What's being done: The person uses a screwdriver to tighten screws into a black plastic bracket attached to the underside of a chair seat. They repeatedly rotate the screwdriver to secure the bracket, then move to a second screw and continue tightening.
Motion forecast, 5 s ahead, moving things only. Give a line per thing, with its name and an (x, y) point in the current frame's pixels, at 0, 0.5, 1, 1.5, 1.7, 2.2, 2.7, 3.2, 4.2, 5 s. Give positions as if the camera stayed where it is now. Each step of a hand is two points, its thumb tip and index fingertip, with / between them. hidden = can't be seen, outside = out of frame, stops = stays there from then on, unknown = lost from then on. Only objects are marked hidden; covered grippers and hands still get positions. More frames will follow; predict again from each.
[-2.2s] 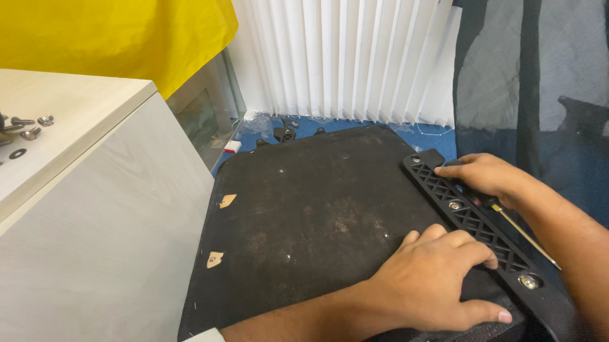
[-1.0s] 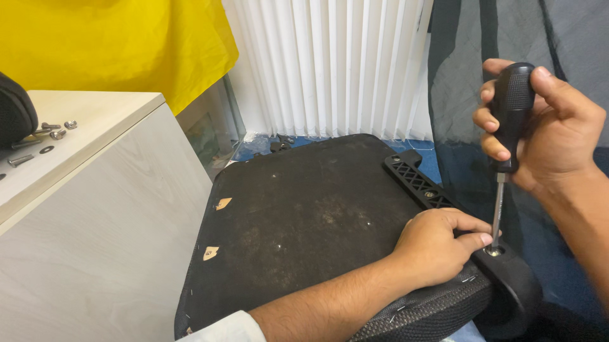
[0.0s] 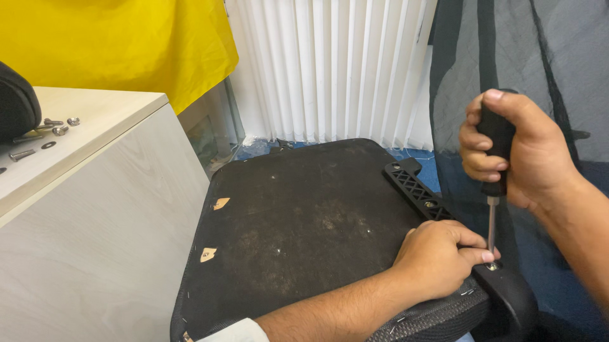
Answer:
black-handled screwdriver: (495, 175) (498, 173) (492, 177) (501, 184) (497, 180) (498, 179) (489, 185) (492, 183) (499, 180) (499, 181)
right hand: (492, 94)/(475, 119) (493, 90)/(482, 111) (479, 106)/(470, 129) (509, 108)/(491, 144) (483, 114)/(470, 115) (489, 110)/(474, 112) (495, 121)/(465, 114) (485, 136)/(473, 107) (507, 126)/(493, 97) (509, 110)/(485, 94)

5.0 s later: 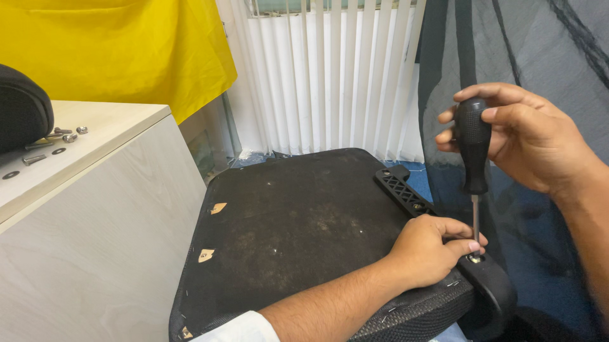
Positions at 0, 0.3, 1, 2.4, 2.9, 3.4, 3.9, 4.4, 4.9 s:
left hand: (480, 247)/(484, 243) (477, 247)/(480, 245) (484, 248)/(470, 247) (481, 243)/(479, 241) (488, 251)/(475, 247) (480, 249)/(482, 242) (488, 250)/(476, 249) (487, 259)/(478, 252) (494, 264)/(477, 257)
right hand: (478, 111)/(457, 98) (462, 126)/(454, 105) (479, 114)/(466, 97) (500, 106)/(469, 100) (487, 106)/(466, 97) (489, 108)/(461, 94) (476, 116)/(459, 99) (476, 120)/(465, 102) (473, 122)/(468, 101)

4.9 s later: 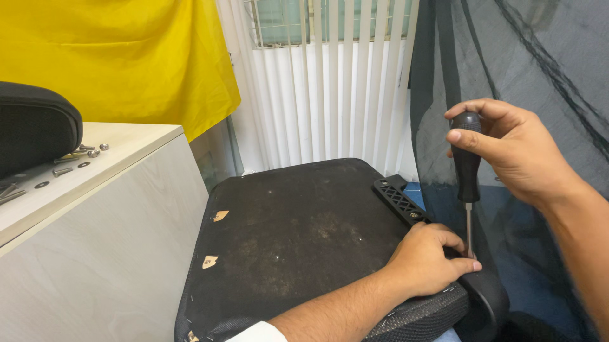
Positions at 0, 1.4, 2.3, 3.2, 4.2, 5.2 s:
left hand: (481, 267)/(466, 262) (458, 267)/(462, 260) stops
right hand: (452, 136)/(447, 119) (464, 134)/(455, 114) (461, 128)/(453, 117) (459, 136)/(450, 115) (475, 117)/(457, 115) (479, 127)/(456, 114)

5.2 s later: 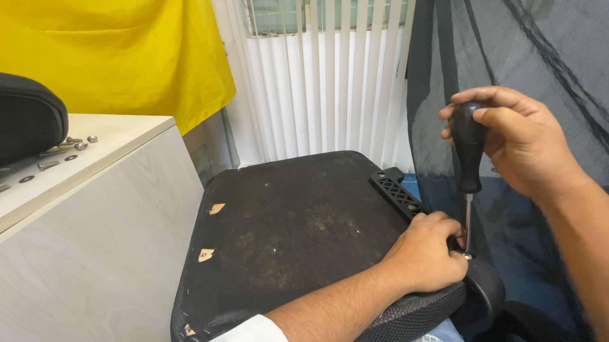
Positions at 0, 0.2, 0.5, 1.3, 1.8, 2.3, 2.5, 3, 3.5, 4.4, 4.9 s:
right hand: (481, 115)/(457, 102) (483, 113)/(461, 105) (464, 117)/(455, 102) (489, 112)/(459, 106) (460, 120)/(451, 103) (452, 119)/(446, 101) (478, 108)/(454, 102) (457, 119)/(447, 104) (453, 120)/(449, 107) (479, 108)/(452, 103) (457, 119)/(448, 106)

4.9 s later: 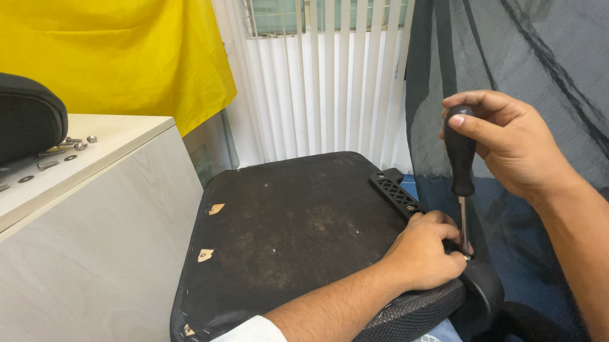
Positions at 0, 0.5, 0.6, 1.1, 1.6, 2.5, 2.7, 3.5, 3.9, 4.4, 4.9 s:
right hand: (455, 121)/(447, 108) (456, 121)/(451, 109) (456, 121)/(448, 108) (464, 120)/(457, 109) (471, 115)/(458, 108) (469, 121)/(461, 105) (491, 110)/(470, 103) (495, 112)/(477, 109) (482, 113)/(467, 101) (465, 120)/(461, 104) (465, 119)/(462, 105)

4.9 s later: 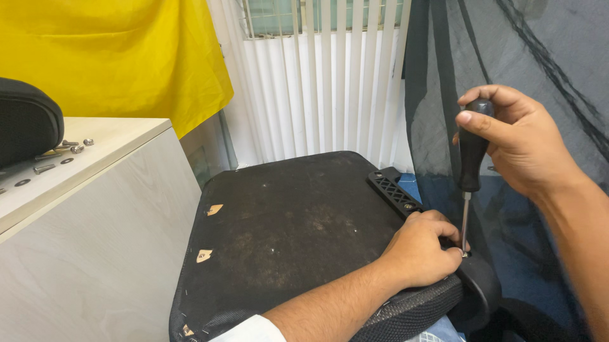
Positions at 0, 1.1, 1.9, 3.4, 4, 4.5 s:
right hand: (463, 117)/(459, 103) (499, 106)/(476, 106) (457, 117)/(453, 103) (468, 117)/(452, 103) (470, 114)/(452, 102) (454, 122)/(453, 108)

